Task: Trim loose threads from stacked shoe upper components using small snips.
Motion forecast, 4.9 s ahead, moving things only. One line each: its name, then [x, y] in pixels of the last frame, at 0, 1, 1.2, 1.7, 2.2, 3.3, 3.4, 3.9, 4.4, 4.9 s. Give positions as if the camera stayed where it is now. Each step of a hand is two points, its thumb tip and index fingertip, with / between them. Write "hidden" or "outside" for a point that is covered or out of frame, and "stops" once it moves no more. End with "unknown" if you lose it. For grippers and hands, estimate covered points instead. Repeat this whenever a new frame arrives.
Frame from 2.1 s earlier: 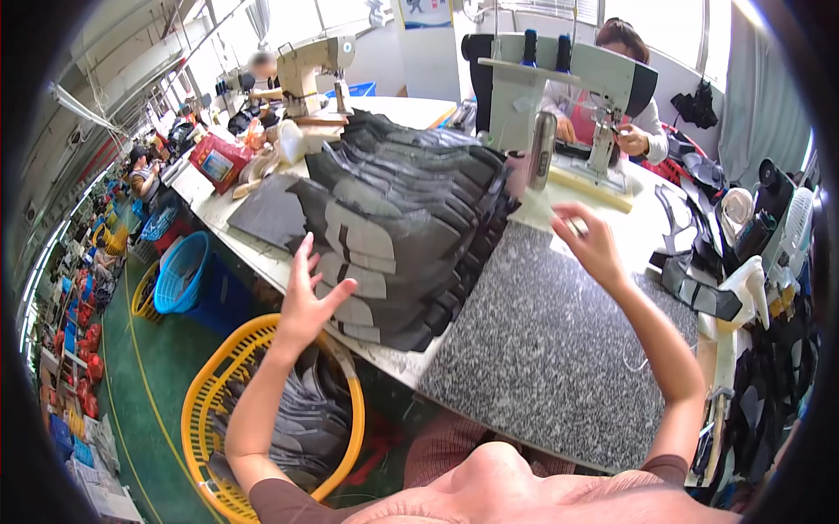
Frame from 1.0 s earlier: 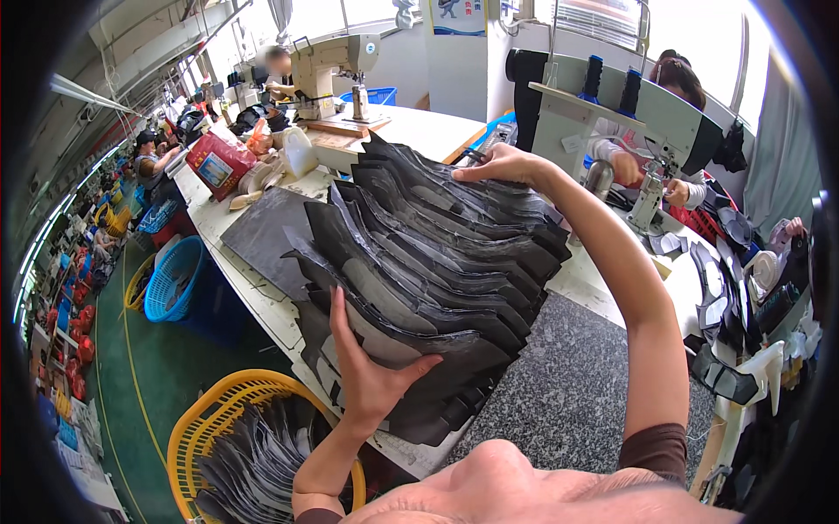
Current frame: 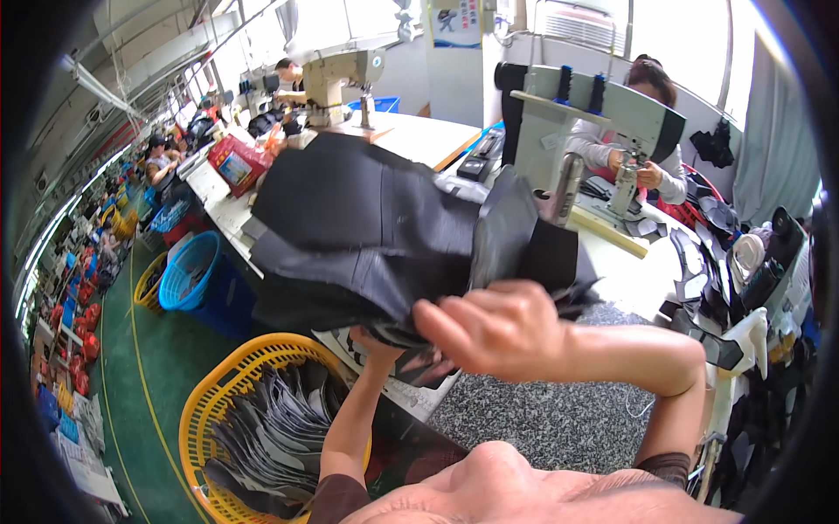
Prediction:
stack of black and grey shoe uppers: [406, 242] [558, 389] [566, 389] [558, 385] [565, 385] [554, 383] [555, 378] [578, 379] [562, 375] [561, 377]
thin white cord: [638, 410] [638, 410] [638, 410] [638, 410] [638, 410] [638, 410] [638, 410] [638, 410] [638, 410] [661, 395]
small metal thread snips: hidden hidden hidden hidden [577, 300] [615, 316] [637, 337] [625, 394] [607, 447] [588, 496]
left hand: [428, 326]/[371, 307] [530, 477]/[519, 428] [560, 468]/[572, 414] [554, 352]/[545, 331] [554, 348]/[561, 334] [546, 340]/[531, 312] [546, 340]/[531, 312] [504, 427]/[525, 389] [510, 399]/[504, 381] [508, 436]/[518, 432]
right hand: [444, 331]/[435, 309] [577, 325]/[580, 303] [570, 314]/[576, 306] [551, 312]/[566, 308] [558, 308]/[571, 305] [594, 313]/[597, 311] [615, 332]/[617, 330] [646, 441]/[648, 442] [582, 449]/[596, 429] [667, 397]/[671, 397]

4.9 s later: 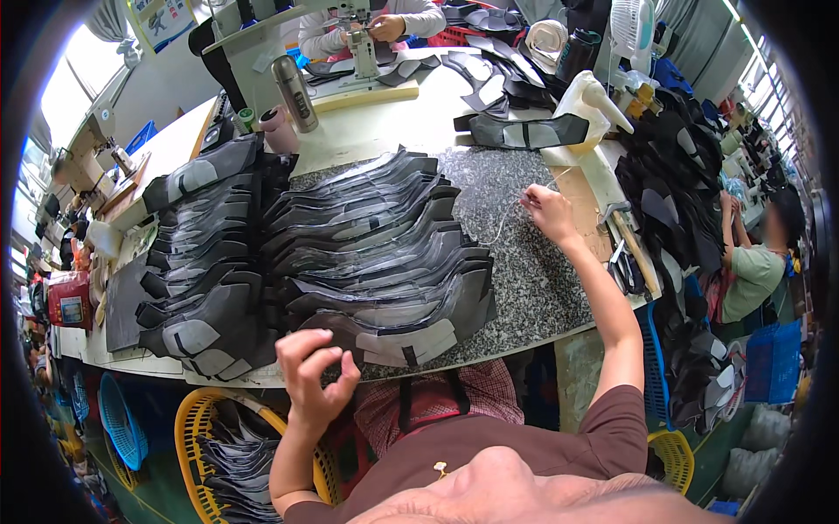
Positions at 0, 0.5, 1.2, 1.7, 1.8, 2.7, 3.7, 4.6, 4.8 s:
thin white cord: [514, 203] [558, 320] [471, 359] [494, 304] [509, 287] [546, 254] [527, 263] [473, 268] [484, 250]
small metal thread snips: [495, 350] [515, 405] [499, 380] [500, 327] [494, 313] [481, 280] hidden [470, 310] [466, 301]
left hand: [344, 356]/[333, 353] [482, 425]/[502, 366] [342, 331]/[338, 327] [341, 320]/[333, 323] [336, 323]/[328, 325] [428, 333]/[436, 307] [466, 283]/[457, 277] [342, 315]/[331, 316] [342, 311]/[327, 312]
right hand: [521, 201]/[526, 198] [519, 395]/[504, 395] [465, 377]/[460, 377] [471, 326]/[467, 330] [461, 310]/[464, 310] [451, 284]/[460, 267] [446, 300]/[454, 306] [436, 310]/[444, 307] [435, 300]/[447, 296]

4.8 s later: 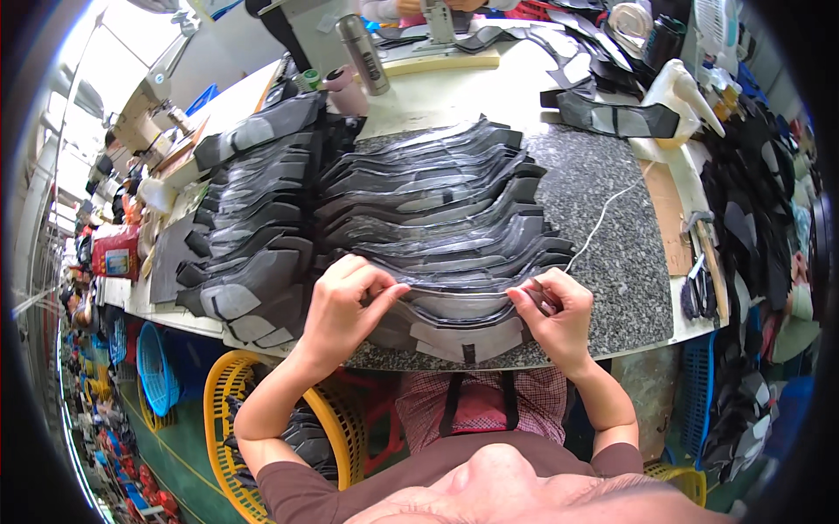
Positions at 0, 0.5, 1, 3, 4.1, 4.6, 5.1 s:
thin white cord: [583, 249] [602, 230] [600, 219] [584, 288] [585, 232] [604, 225] [619, 210]
small metal thread snips: [543, 300] [553, 281] [533, 267] [533, 372] [556, 275] [538, 256] [560, 248]
left hand: [403, 291]/[385, 291] [485, 317]/[508, 291] [491, 314]/[515, 280] [461, 381]/[475, 355] [395, 286]/[381, 284] [421, 258]/[420, 242] [515, 266]/[511, 252]
right hand: [509, 293]/[523, 291] [524, 280]/[536, 276] [534, 258]/[534, 247] [519, 378]/[502, 373] [520, 274]/[531, 282] [515, 258]/[526, 256] [535, 249]/[543, 234]

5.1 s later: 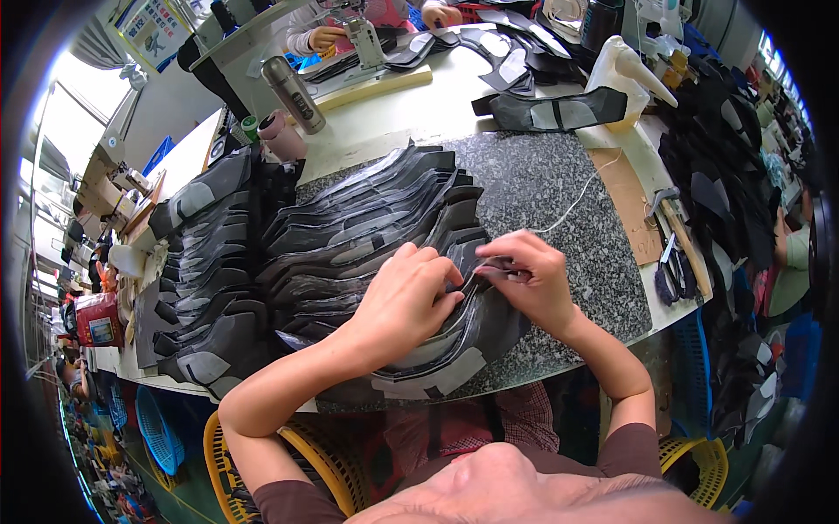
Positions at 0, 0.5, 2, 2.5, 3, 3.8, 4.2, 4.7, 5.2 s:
thin white cord: [564, 216] [533, 213] [504, 231] [513, 210] [530, 205] [515, 194] [508, 187] [532, 169] [525, 175]
small metal thread snips: [505, 269] [503, 273] [478, 298] [466, 283] [477, 269] [485, 259] [466, 261] [535, 189] hidden
left hand: [458, 297]/[452, 284] [488, 252]/[478, 248] [337, 325]/[335, 324] [332, 318]/[316, 325] [426, 332]/[421, 298] [422, 321]/[429, 293] [421, 324]/[426, 296] [385, 340]/[390, 319] [373, 371]/[375, 354]
right hand: [479, 274]/[484, 258] [490, 285]/[515, 295] [447, 309]/[454, 300] [448, 288]/[459, 281] [454, 279]/[462, 273] [475, 264]/[502, 273] [453, 265]/[486, 274] [524, 192]/[525, 186] [520, 203]/[523, 199]

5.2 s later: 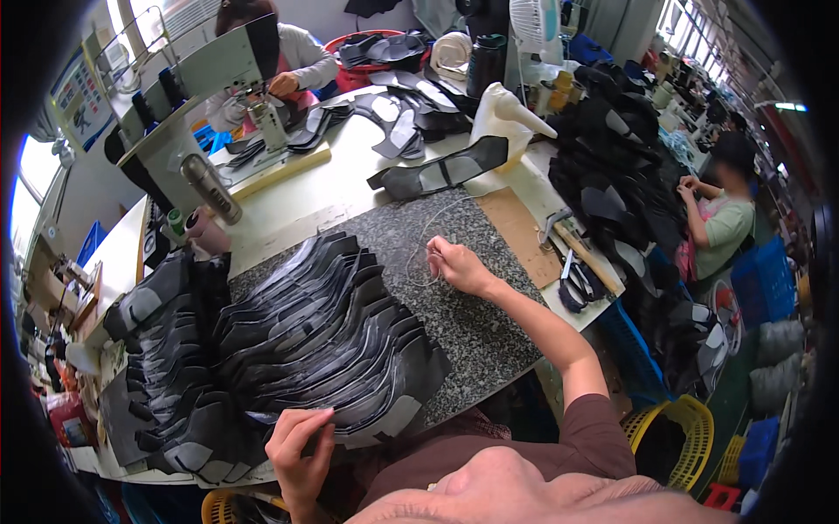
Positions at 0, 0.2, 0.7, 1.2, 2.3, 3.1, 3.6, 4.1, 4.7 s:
thin white cord: [426, 233] [428, 238] [418, 246] [498, 276] [414, 318] [423, 277] [430, 265] [423, 243] [409, 244]
small metal thread snips: hidden hidden hidden hidden [386, 368] [380, 327] [385, 317] [376, 299] [380, 302]
left hand: [332, 426]/[330, 413] [350, 421]/[350, 408] [355, 438]/[357, 424] [407, 430]/[388, 383] [291, 397]/[288, 393] [287, 380]/[279, 387] [362, 378]/[346, 347] [361, 375]/[355, 332] [360, 376]/[355, 330]
right hand: [426, 259]/[429, 254] [447, 261]/[449, 258] [418, 242]/[421, 236] [466, 320]/[466, 313] [359, 377]/[366, 374] [362, 338]/[376, 335] [364, 331]/[375, 328] [364, 308]/[372, 295] [374, 312]/[396, 311]

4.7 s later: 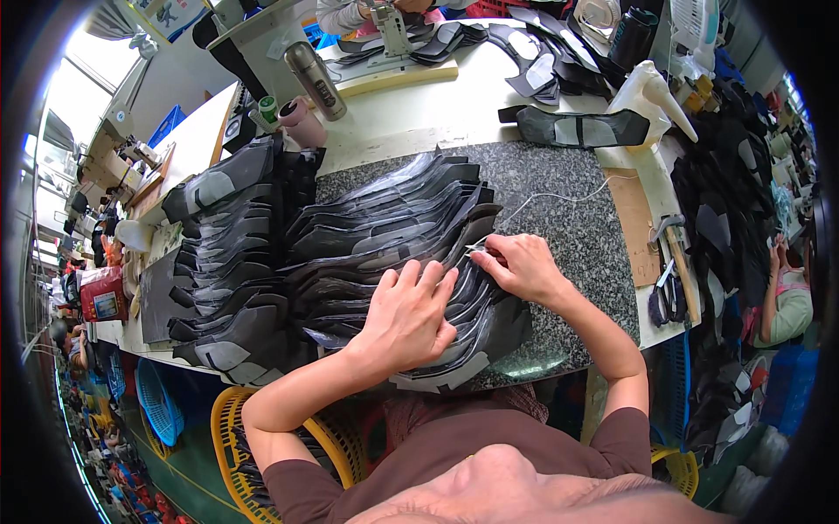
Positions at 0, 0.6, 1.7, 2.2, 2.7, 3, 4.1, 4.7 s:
thin white cord: [535, 198] [571, 196] [519, 242] [538, 221] [552, 206] [550, 191] stops
small metal thread snips: [481, 248] [541, 216] [457, 303] [474, 269] [493, 245] [484, 244] [543, 257] [527, 253]
left hand: [439, 322]/[449, 271] [443, 315]/[445, 278] [357, 298]/[354, 294] [350, 288]/[343, 289] [433, 286]/[429, 265] [445, 266]/[437, 259] [493, 299]/[457, 249] [478, 314]/[466, 244]
right hand: [472, 256]/[494, 261] [512, 228]/[513, 220] [433, 303]/[430, 295] [449, 269]/[467, 270] [467, 250]/[478, 245] [472, 236]/[478, 228] [521, 251]/[522, 254] [520, 249]/[517, 249]

